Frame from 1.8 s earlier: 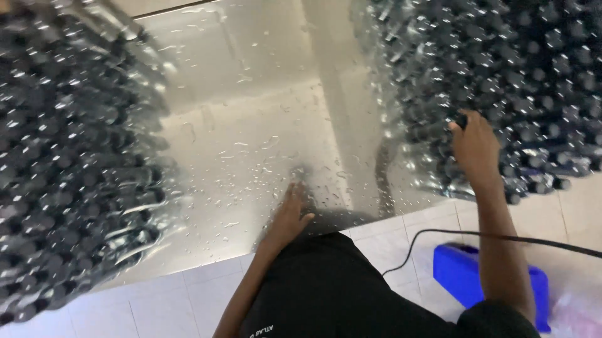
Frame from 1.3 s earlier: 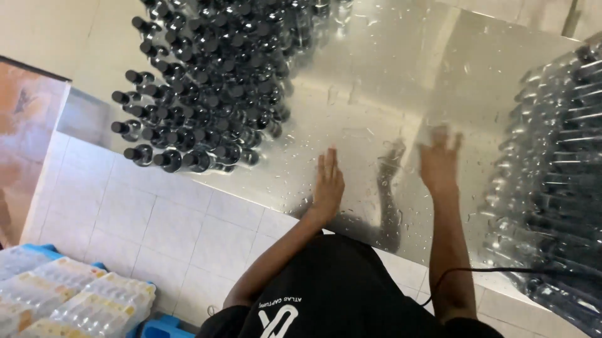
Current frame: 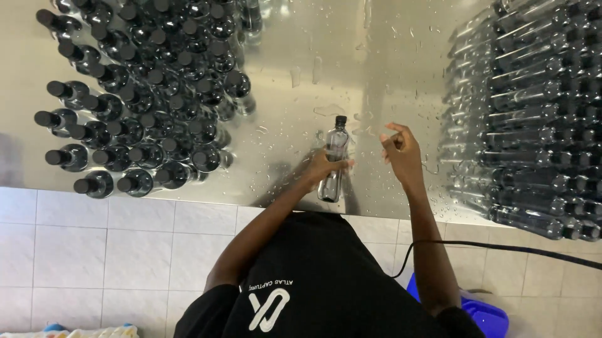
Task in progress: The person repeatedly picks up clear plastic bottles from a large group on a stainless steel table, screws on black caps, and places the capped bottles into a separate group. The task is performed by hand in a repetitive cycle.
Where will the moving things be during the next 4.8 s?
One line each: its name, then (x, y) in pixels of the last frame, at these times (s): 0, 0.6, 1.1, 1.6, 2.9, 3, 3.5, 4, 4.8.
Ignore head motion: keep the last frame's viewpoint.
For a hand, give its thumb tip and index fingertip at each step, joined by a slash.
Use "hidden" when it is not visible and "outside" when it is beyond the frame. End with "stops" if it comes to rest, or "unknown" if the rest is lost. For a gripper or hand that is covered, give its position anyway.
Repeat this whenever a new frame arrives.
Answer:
clear plastic bottle with black cap: (334, 160) (344, 155) (351, 155) (349, 178) (364, 186) (367, 191) (389, 204) (387, 169) (493, 189)
left hand: (353, 163)/(343, 155) (358, 155)/(355, 152) (367, 163)/(363, 153) (357, 198)/(365, 186) (373, 206)/(373, 187) (367, 208)/(377, 199) (384, 215)/(399, 223) (392, 177)/(399, 168) (454, 196)/(470, 165)
right hand: (382, 136)/(386, 129) (390, 156)/(389, 153) (387, 132)/(385, 123) (387, 155)/(376, 142) (406, 186)/(401, 162) (406, 190)/(404, 171) (422, 211)/(424, 193) (418, 171)/(421, 182) (491, 189)/(501, 190)

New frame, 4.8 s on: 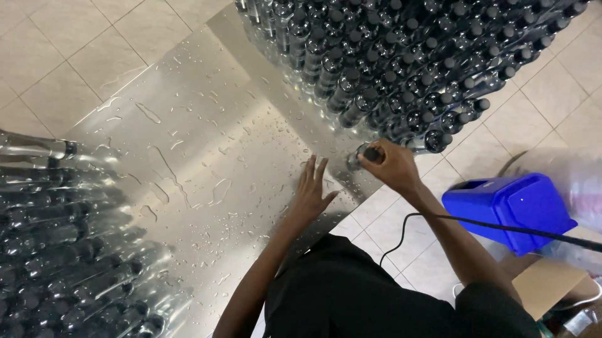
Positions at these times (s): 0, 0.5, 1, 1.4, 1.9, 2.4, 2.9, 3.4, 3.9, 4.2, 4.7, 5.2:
clear plastic bottle with black cap: (362, 157) (387, 127) hidden hidden hidden hidden hidden hidden hidden hidden hidden hidden
clear plastic bottle with black cap: hidden hidden (105, 282) (105, 282) (161, 288) (206, 264) (199, 269) (200, 267) (192, 270) (189, 283) (204, 298) (204, 334)
left hand: (337, 193)/(325, 158) (270, 240)/(255, 226) (227, 274)/(198, 266) (207, 301)/(176, 299) (196, 292)/(152, 291) (210, 268)/(212, 252) (203, 268)/(209, 255) (206, 268)/(210, 255) (204, 274)/(199, 262) (209, 299)/(194, 276) (218, 320)/(208, 295) outside
right hand: (359, 161)/(371, 150) (385, 111)/(395, 117) (324, 124)/(328, 114) (116, 297)/(85, 261) (151, 310)/(137, 252) (233, 231)/(242, 198) (270, 223)/(272, 204) (257, 236)/(257, 217) (245, 251)/(244, 233) (195, 282)/(185, 258) (204, 286)/(207, 257) (222, 307)/(206, 284)

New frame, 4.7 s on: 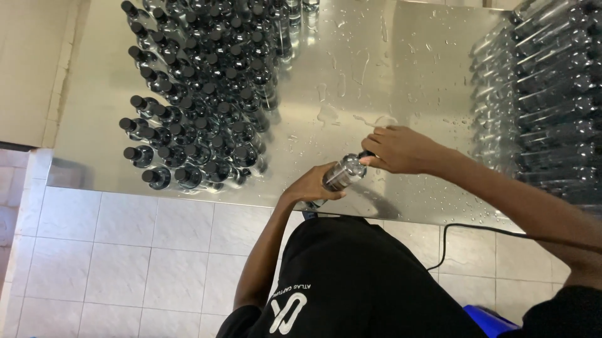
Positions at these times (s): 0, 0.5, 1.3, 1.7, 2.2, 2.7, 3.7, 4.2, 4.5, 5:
clear plastic bottle with black cap: (340, 176) (338, 194) (364, 195) (414, 193) (519, 202) (566, 204) hidden hidden hidden hidden
clear plastic bottle with black cap: hidden hidden hidden hidden hidden hidden hidden (296, 52) (338, 108) (349, 153)
left hand: (348, 196)/(346, 176) (337, 215)/(341, 208) (375, 209)/(372, 197) (412, 190)/(425, 187) (455, 215)/(476, 182) (408, 202)/(414, 171) (324, 198)/(317, 186) (310, 150)/(302, 137) (359, 139)/(327, 105) (361, 156)/(356, 154)
right hand: (363, 163)/(370, 150) (367, 189)/(366, 164) (401, 171)/(409, 189) (443, 203)/(441, 220) (539, 207)/(548, 210) (573, 199)/(589, 205) (289, 23)/outside (298, 52)/(302, 40) (334, 92)/(337, 77) (409, 138)/(410, 136)

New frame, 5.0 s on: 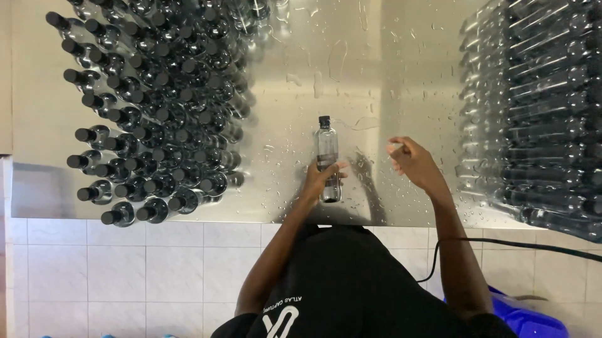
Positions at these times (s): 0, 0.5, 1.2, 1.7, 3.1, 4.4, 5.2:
clear plastic bottle with black cap: (327, 160) (340, 163) (362, 179) (332, 176) (382, 213) (543, 220) hidden
left hand: (340, 164)/(335, 158) (355, 169)/(347, 164) (365, 204)/(359, 179) (343, 183)/(340, 177) (384, 235)/(392, 228) (409, 204)/(413, 177) (345, 182)/(331, 160)
right hand: (387, 149)/(390, 142) (398, 164)/(396, 157) (390, 160)/(398, 152) (403, 157)/(411, 152) (430, 189)/(436, 202) (552, 226)/(565, 229) (478, 210)/(500, 200)

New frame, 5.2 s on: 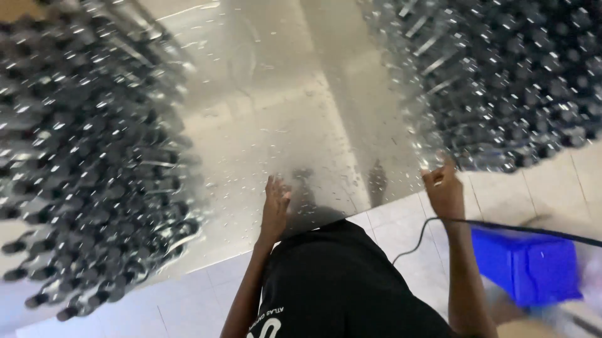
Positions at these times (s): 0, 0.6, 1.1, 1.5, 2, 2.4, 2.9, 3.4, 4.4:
clear plastic bottle with black cap: (134, 14) (134, 14) (134, 14) (132, 7) (166, 41) (254, 123) (316, 162) (320, 161) (320, 197)
left hand: (290, 194)/(274, 175) (180, 259)/(170, 206) (179, 203)/(182, 165) (226, 255)/(206, 242) (228, 242)/(213, 229) (267, 169)/(225, 128) (329, 163)/(323, 161) (335, 163)/(328, 158) (329, 228)/(321, 191)
right hand: (423, 174)/(440, 157) (296, 196)/(309, 198) (219, 193)/(236, 194) (123, 8)/outside (156, 18)/(157, 7) (238, 94)/(243, 85) (375, 138)/(372, 143) (389, 156)/(387, 165) (345, 170)/(357, 174)

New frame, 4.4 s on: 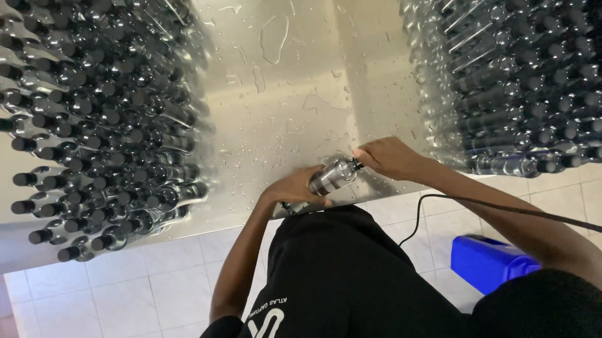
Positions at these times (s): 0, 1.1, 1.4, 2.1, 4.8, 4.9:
clear plastic bottle with black cap: (327, 180) (288, 230) (309, 227) (355, 137) hidden hidden
left hand: (333, 209)/(330, 175) (312, 226)/(321, 214) (312, 236)/(325, 233) (350, 154)/(356, 144) (257, 211)/(247, 196) (251, 193)/(235, 179)
right hand: (356, 155)/(367, 163) (349, 194)/(349, 168) (362, 215)/(365, 187) (378, 155)/(392, 161) unknown

